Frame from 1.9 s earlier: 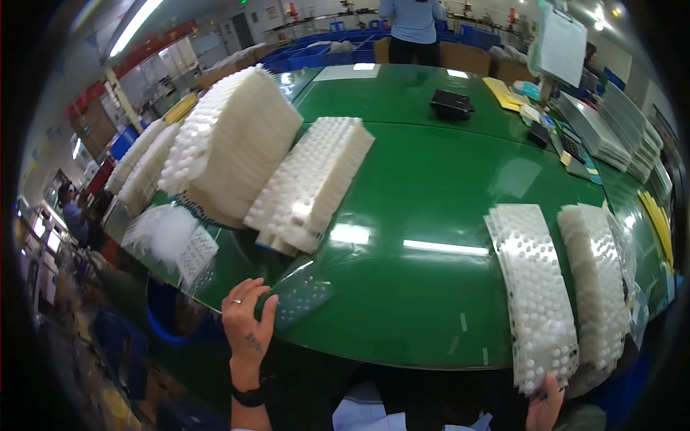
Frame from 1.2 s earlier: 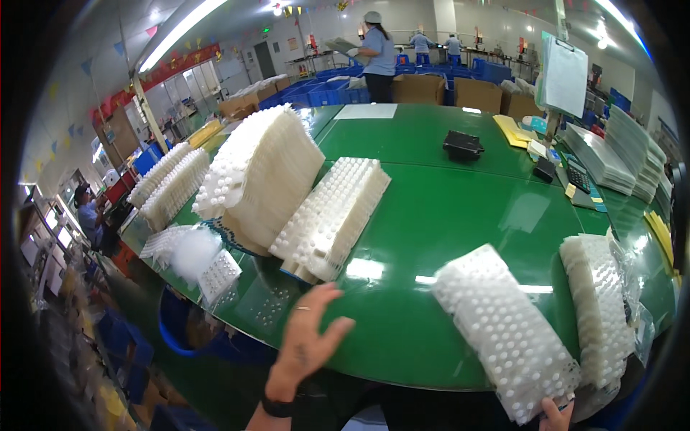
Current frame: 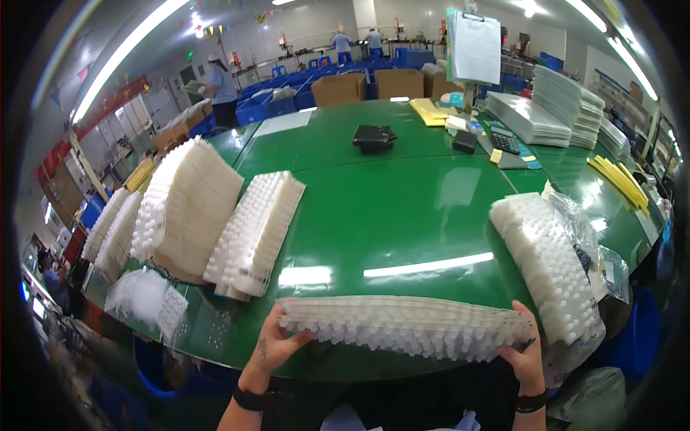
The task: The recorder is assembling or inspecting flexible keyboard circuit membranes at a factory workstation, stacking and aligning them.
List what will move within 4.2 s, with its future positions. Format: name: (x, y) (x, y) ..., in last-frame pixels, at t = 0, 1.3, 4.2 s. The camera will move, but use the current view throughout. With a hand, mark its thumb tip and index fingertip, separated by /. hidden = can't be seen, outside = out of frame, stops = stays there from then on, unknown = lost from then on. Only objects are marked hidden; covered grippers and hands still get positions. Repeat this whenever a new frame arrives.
stack of keyboard membranes: (408, 326) (460, 316) (573, 276)
left hand: (315, 334)/(301, 299) (288, 324)/(283, 305) (246, 286)/(240, 256)
right hand: (495, 355)/(511, 305) (478, 343)/(483, 319) unknown

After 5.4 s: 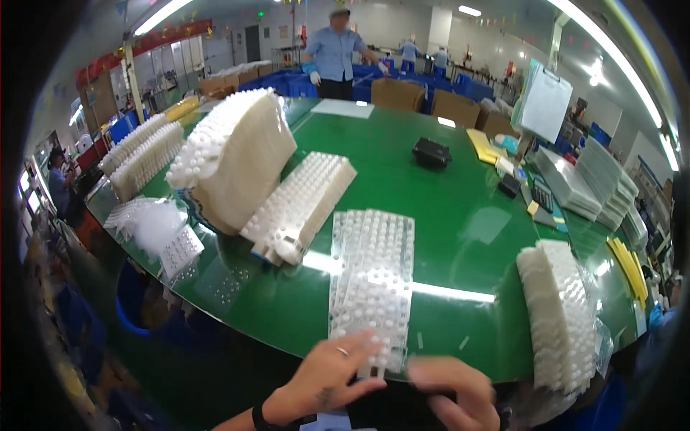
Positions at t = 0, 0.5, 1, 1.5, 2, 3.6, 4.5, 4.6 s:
clear plastic sticker sheet: (224, 284) (224, 284) (224, 284) (224, 284) (224, 284) (408, 412) (423, 419) (423, 420)
keyboard circuit membrane with white domes: (374, 286) (378, 285) (413, 291) (402, 293) (455, 293) (450, 310) stops
left hand: (380, 380)/(380, 345) (356, 376)/(360, 334) (340, 374)/(346, 346) (325, 362)/(326, 342) (366, 387)/(377, 360) (403, 412)/(407, 393) (419, 415)/(415, 405) (420, 414)/(415, 405)
right hand: (428, 394)/(422, 382) (373, 344)/(377, 322) (386, 375)/(386, 348) (382, 365)/(382, 345) (481, 361)/(473, 353) (427, 415)/(427, 406) (453, 416)/(459, 404) (454, 416)/(459, 405)

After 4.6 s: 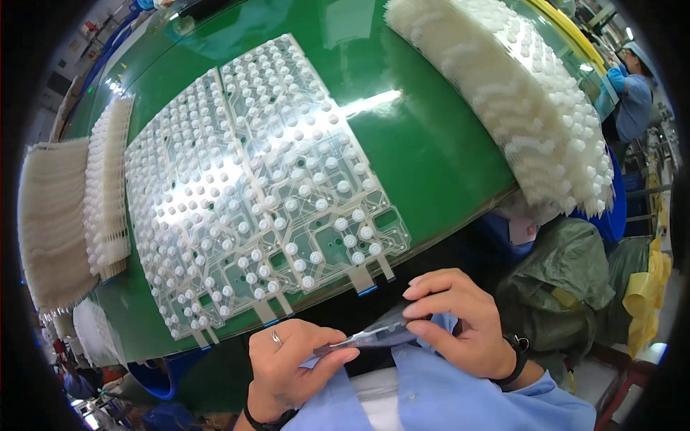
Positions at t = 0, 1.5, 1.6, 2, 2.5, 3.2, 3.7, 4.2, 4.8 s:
clear plastic sticker sheet: (379, 332) (390, 319) (390, 321) (391, 326) (374, 321) (400, 316) stops
keyboard circuit membrane with white domes: (303, 153) (305, 139) (305, 144) (304, 142) (304, 135) (308, 147) (310, 159) stops
left hand: (356, 348)/(339, 341) (363, 327)/(344, 316) unknown
right hand: (412, 327)/(410, 311) (404, 210)/(405, 205) (403, 210)/(404, 205) (405, 210)/(402, 197) (412, 323)/(407, 306) (441, 248)/(438, 237) (419, 233)/(420, 228) (420, 231)/(421, 226) (423, 238)/(421, 226)

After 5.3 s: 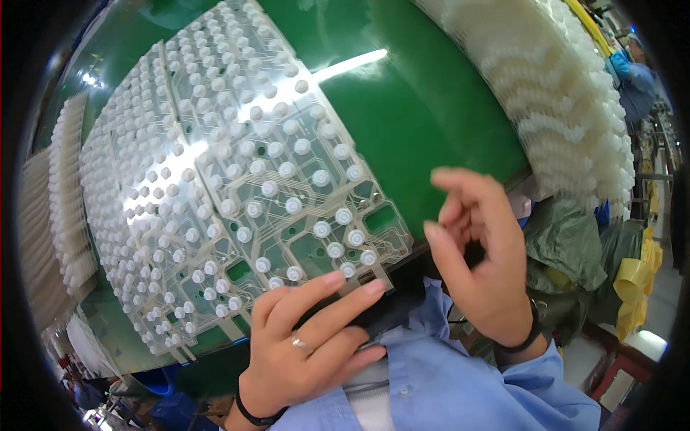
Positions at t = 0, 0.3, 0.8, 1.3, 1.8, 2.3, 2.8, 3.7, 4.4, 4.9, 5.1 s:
clear plastic sticker sheet: (383, 339) (333, 357) (303, 347) (321, 352) (324, 342) (321, 340) (318, 347) (339, 355) (332, 342) stops
keyboard circuit membrane with white domes: (272, 135) (347, 92) stops
keyboard circuit membrane with white domes: (170, 192) (170, 192) (170, 192) (170, 192) (186, 180) (188, 181) (185, 181) (192, 206) (195, 195) stops
left hand: (369, 352)/(347, 343) (332, 365)/(304, 362) (293, 355)/(264, 354) (309, 373)/(279, 365) (310, 363)/(283, 357) (311, 361)/(284, 355) (310, 363)/(281, 354) (319, 369)/(297, 365) (312, 361)/(291, 356) unknown
right hand: (432, 238)/(430, 197) (370, 359)/(360, 344) (338, 353)/(331, 343) (347, 263)/(342, 255) (307, 250)/(305, 245) (310, 250)/(303, 243) (309, 247)/(301, 205) (344, 300)/(333, 290) (319, 276)/(309, 269) stops

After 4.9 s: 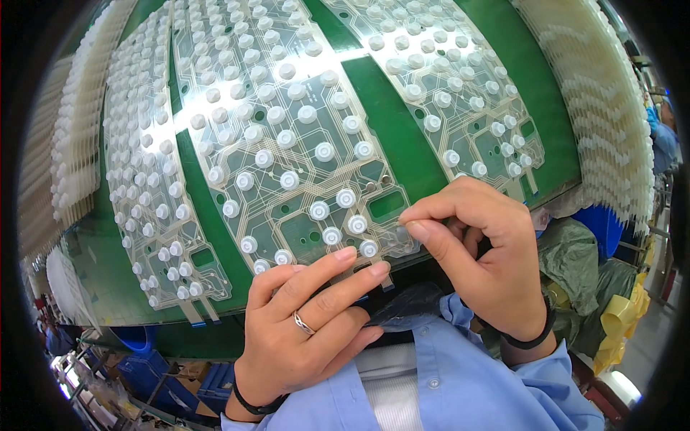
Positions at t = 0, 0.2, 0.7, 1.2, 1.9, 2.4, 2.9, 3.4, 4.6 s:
clear plastic sticker sheet: (402, 309) (401, 309) (402, 308) (405, 304) (396, 320) (308, 359) (389, 322) (357, 350) (353, 324)
keyboard circuit membrane with white domes: (439, 70) (439, 70) (439, 70) (439, 70) (470, 10) (338, 76) (436, 39) (449, 51) (449, 51)
keyboard circuit membrane with white domes: (274, 113) (274, 112) (272, 112) (277, 111) (279, 81) hidden hidden hidden hidden
keyboard circuit membrane with white domes: (144, 154) (144, 154) (144, 154) (144, 154) (144, 154) (142, 152) (175, 132) (172, 143) (196, 127)
right hand: (421, 226)/(411, 217) (419, 224)/(411, 218) (420, 229)/(410, 218) (432, 230)/(429, 172) (584, 217)/(586, 185) (365, 289)/(364, 212) (491, 257)/(505, 199) (367, 358)/(361, 354) (290, 214)/(283, 199)

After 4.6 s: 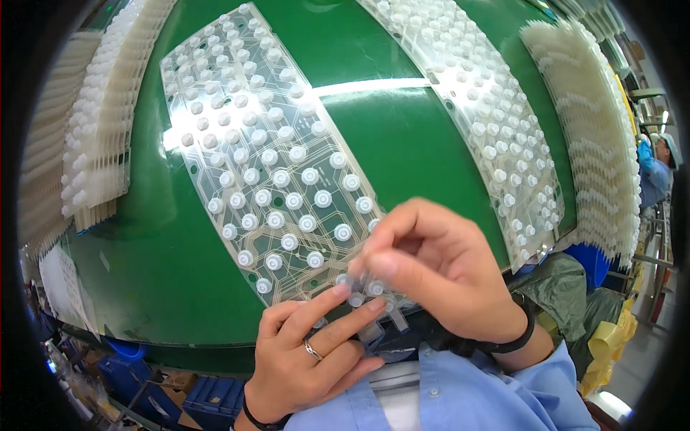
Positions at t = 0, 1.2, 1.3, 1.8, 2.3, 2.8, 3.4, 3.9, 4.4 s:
clear plastic sticker sheet: (397, 347) (398, 346) (398, 347) (398, 346) (387, 379) (400, 387) (394, 342) (392, 342) hidden
keyboard circuit membrane with white domes: (270, 156) (272, 170) (273, 170) (272, 171) (279, 177) stops
left hand: (380, 364)/(340, 361) (383, 367)/(338, 363) (383, 367)/(338, 363) (384, 366)/(338, 364) (392, 390)/(357, 367) (411, 394)/(376, 387) (388, 365)/(352, 366) (388, 367)/(351, 367) unknown
right hand: (386, 259)/(377, 245) (409, 251)/(409, 245) (409, 249)/(408, 245) (407, 252)/(407, 247) (410, 384)/(399, 361) (423, 388)/(416, 380) (421, 286)/(416, 280) (417, 278)/(412, 274) (416, 278)/(411, 273)

